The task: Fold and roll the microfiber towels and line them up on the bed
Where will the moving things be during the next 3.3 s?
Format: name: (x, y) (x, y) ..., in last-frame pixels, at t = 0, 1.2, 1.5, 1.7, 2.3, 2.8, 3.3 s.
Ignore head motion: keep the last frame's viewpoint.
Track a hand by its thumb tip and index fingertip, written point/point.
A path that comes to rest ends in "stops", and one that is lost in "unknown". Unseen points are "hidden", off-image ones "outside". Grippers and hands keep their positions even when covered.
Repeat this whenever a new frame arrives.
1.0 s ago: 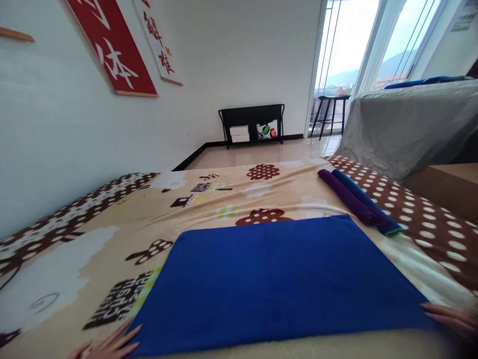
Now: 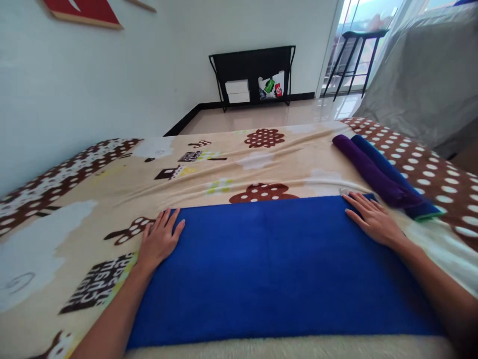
left hand: (182, 223)/(178, 209) (178, 228)/(177, 214) (180, 225)/(176, 213) (226, 230)/(221, 217) (114, 337)/(109, 308) (270, 268)/(271, 239) unknown
right hand: (346, 213)/(342, 196) (344, 213)/(341, 197) (351, 205)/(357, 193) (312, 229)/(313, 208) (430, 312)/(411, 277) (278, 274)/(273, 245) (453, 298)/(440, 266)

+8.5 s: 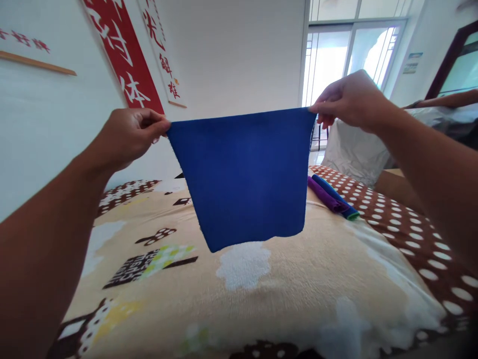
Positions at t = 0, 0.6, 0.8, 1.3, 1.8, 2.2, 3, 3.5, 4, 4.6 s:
blue microfiber towel: (246, 179) (249, 159) (253, 184) (262, 238) (265, 245) stops
left hand: (168, 124)/(168, 129) (203, 144)/(203, 143) (209, 197)/(211, 196) (211, 281)/(216, 283) (244, 260)/(243, 264) (252, 278)/(247, 258) (258, 215)/(256, 208) (251, 212)/(249, 204) (245, 214)/(243, 206) (248, 229)/(251, 218)
right hand: (307, 110)/(315, 111) (287, 135)/(290, 138) (298, 183)/(298, 184) (324, 266)/(320, 275) (293, 257)/(293, 260) (286, 274)/(287, 253) (259, 217)/(259, 209) (262, 211)/(264, 203) (273, 211)/(275, 204) (275, 224)/(275, 214)

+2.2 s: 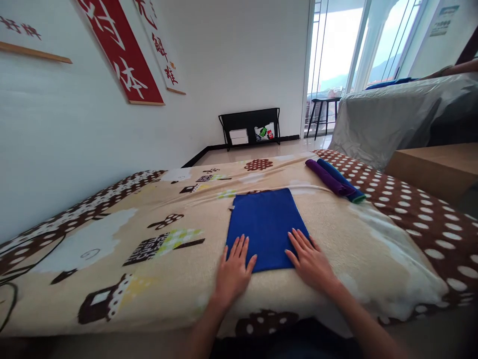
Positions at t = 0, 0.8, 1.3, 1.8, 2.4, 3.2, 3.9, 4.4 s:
left hand: (255, 257)/(250, 239) (261, 200)/(259, 193) (254, 197)/(252, 189) (248, 200)/(246, 192) (251, 214)/(254, 202) (264, 247)/(269, 230) (220, 276)/(235, 264) (223, 259)/(225, 259)
right hand: (288, 253)/(289, 235) (262, 202)/(262, 194) (265, 197)/(267, 189) (276, 195)/(278, 189) (278, 208)/(278, 199) (269, 249)/(263, 234) (317, 264)/(306, 260) (316, 253)/(316, 256)

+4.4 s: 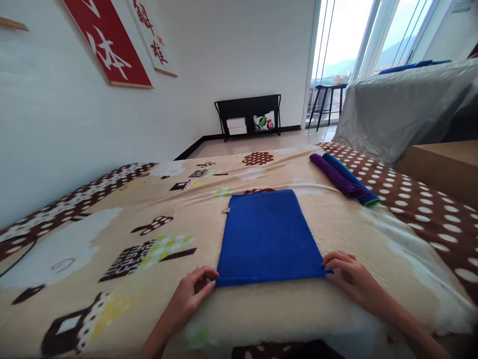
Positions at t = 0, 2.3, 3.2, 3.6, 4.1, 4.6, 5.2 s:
blue microfiber towel: (267, 235) (264, 231) (263, 226) stops
left hand: (216, 280)/(218, 279) (213, 292)/(223, 272) (254, 265)/(258, 259) (252, 275)/(256, 258) (251, 275)/(260, 252) (263, 270)/(269, 248) (221, 276)/(234, 263)
right hand: (328, 275)/(327, 277) (332, 282)/(315, 267) (284, 267)/(272, 261) (289, 267)/(278, 254) (275, 271)/(268, 250) (272, 265)/(265, 247) (321, 265)/(306, 255)

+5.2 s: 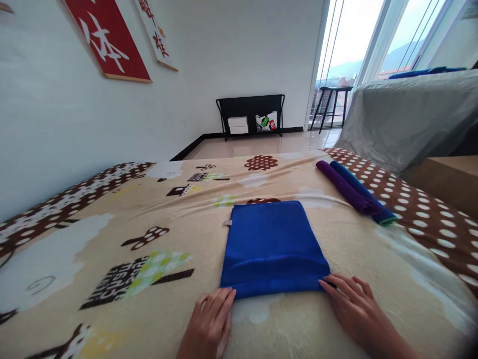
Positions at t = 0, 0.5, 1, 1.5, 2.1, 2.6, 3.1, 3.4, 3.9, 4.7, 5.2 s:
blue microfiber towel: (273, 249) (270, 241) (272, 241) (271, 240) (272, 240) (270, 240) (270, 239) (271, 242) (273, 266) stops
left hand: (224, 310)/(238, 294) (238, 276)/(246, 263) (255, 285)/(259, 267) (265, 278)/(271, 260) (242, 268)/(242, 248) (239, 260)/(238, 242) (227, 279)/(240, 266) (225, 280)/(237, 274) (261, 311)/(271, 289) (259, 299)/(262, 275) (233, 303)/(239, 282)
right hand: (338, 297)/(320, 284) (313, 264)/(302, 257) (294, 278)/(286, 262) (287, 281)/(281, 260) (302, 265)/(301, 242) (305, 258)/(303, 237) (316, 266)/(306, 261) (323, 266)/(314, 267) (301, 304)/(283, 285) (296, 292)/(288, 272) (324, 297)/(315, 268)

